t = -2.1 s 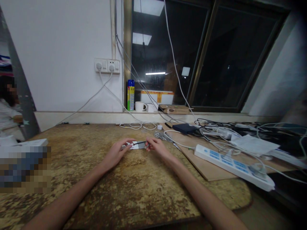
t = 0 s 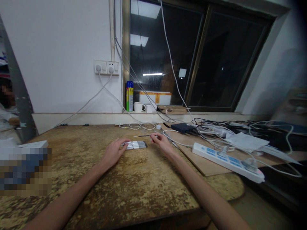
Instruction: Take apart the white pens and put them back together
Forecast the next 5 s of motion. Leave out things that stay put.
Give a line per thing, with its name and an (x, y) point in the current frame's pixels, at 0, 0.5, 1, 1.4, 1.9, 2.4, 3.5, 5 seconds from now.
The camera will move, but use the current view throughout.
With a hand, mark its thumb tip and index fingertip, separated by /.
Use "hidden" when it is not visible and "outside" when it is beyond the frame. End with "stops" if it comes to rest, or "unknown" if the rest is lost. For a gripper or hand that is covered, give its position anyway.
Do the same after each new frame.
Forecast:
thin black ink refill: (143, 136) (144, 139) (144, 140) (143, 137) (144, 137) (143, 137) (140, 141) (137, 141)
right hand: (151, 136)/(150, 137) (152, 134)/(151, 142) (152, 135)/(152, 143) (152, 135)/(152, 140) (152, 137)/(151, 138) (152, 137)/(151, 139) (149, 137)/(149, 142) (147, 138)/(146, 137)

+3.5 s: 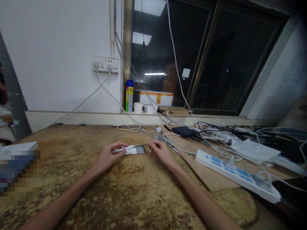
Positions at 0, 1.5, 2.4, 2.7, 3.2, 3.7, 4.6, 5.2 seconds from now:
white pen with grey grip: (119, 150) (120, 150) (128, 152) (128, 152) (131, 153) (130, 153) (130, 150) (148, 145)
left hand: (127, 150)/(129, 147) (127, 150)/(129, 148) (130, 153)/(133, 150) (130, 154)/(132, 151) (131, 155)/(133, 152) (131, 154)/(132, 152) (132, 148)/(131, 147) (130, 147)/(132, 149)
right hand: (148, 143)/(148, 148) (146, 144)/(145, 142) (140, 150)/(139, 148) (141, 150)/(138, 149) (141, 148)/(137, 151) (139, 151)/(137, 150) (135, 156)/(132, 154) (154, 136)/(152, 136)

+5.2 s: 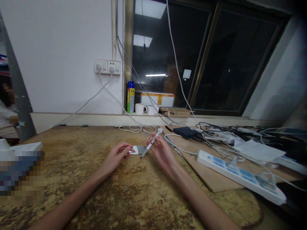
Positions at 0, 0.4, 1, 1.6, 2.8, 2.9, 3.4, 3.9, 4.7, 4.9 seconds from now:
white pen with grey grip: (150, 146) (155, 149) (156, 147) (156, 148) (156, 148) (157, 146) (154, 150) (154, 150) (156, 147) (147, 141)
left hand: (132, 147)/(135, 149) (127, 145)/(129, 149) (126, 145)/(127, 148) (126, 145)/(127, 148) (127, 145)/(128, 149) (127, 145)/(128, 149) (126, 146)/(128, 150) (128, 150)/(130, 154) (130, 150)/(132, 154) (131, 150)/(133, 150)
right hand: (156, 136)/(154, 136) (166, 133)/(164, 140) (167, 133)/(164, 136) (165, 134)/(163, 135) (165, 133)/(163, 135) (166, 132)/(163, 135) (164, 136)/(162, 136) (163, 136)/(161, 137) (163, 133)/(160, 138) (148, 143)/(146, 139)

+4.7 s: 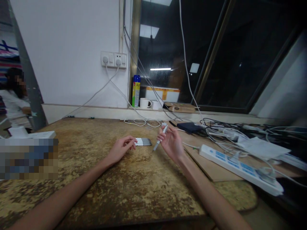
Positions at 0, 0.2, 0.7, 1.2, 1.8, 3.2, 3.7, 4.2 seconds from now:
white pen with grey grip: (160, 138) (153, 132) (147, 150) (142, 157) (143, 159) stops
left hand: (136, 141)/(138, 144) (137, 141)/(138, 141) (138, 145)/(137, 146) (137, 157)/(135, 157) (136, 156)/(136, 156) (144, 143)/(144, 143) (142, 142)/(142, 143) (142, 143)/(141, 144)
right hand: (168, 126)/(164, 130) (153, 134)/(151, 131) (148, 144)/(146, 144) (149, 160)/(148, 159) (149, 156)/(147, 157) (150, 143)/(148, 146) (151, 142)/(149, 145) (148, 144)/(148, 141)

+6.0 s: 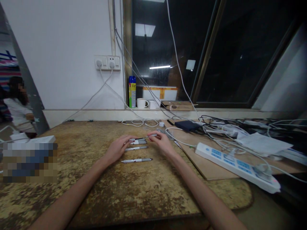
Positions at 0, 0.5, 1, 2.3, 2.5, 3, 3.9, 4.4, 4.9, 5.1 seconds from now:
white pen with grey grip: (131, 140) (131, 141) (127, 137) (124, 141) (125, 140) (125, 140) (127, 138) stops
thin black ink refill: (140, 139) (140, 140) (144, 132) (144, 134) (144, 136) (144, 135) stops
left hand: (133, 141)/(138, 139) (132, 142)/(138, 140) (129, 138)/(132, 136) (130, 141)/(133, 139) (129, 141)/(133, 139) (130, 141)/(133, 139) stops
right hand: (149, 136)/(147, 136) (146, 138)/(145, 143) (153, 132)/(151, 135) (154, 131)/(152, 137) (154, 132)/(152, 138) (155, 133)/(153, 140) (153, 133)/(153, 134) (154, 134)/(153, 133) (155, 133)/(153, 137) (155, 133)/(154, 137)

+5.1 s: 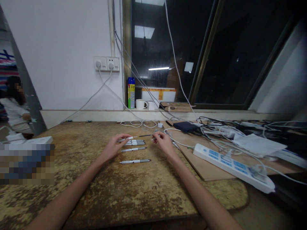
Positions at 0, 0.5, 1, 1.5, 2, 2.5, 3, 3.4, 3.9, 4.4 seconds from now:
white pen with grey grip: (127, 139) (129, 141) (129, 142) (129, 141) (127, 141) (130, 142) (134, 143) stops
thin black ink refill: (144, 135) (141, 140) (140, 141) (140, 141) (139, 139) hidden hidden hidden hidden hidden
left hand: (129, 139)/(132, 138) (133, 142)/(135, 139) (133, 144)/(136, 140) (133, 143)/(135, 140) (132, 141)/(134, 139) (133, 143)/(136, 140) (134, 143)/(137, 141) (136, 146)/(138, 143) stops
right hand: (154, 134)/(152, 138) (146, 137)/(145, 140) (144, 139)/(144, 143) (146, 137)/(143, 142) (149, 137)/(148, 135) (144, 140)/(144, 138) (141, 142)/(140, 141) stops

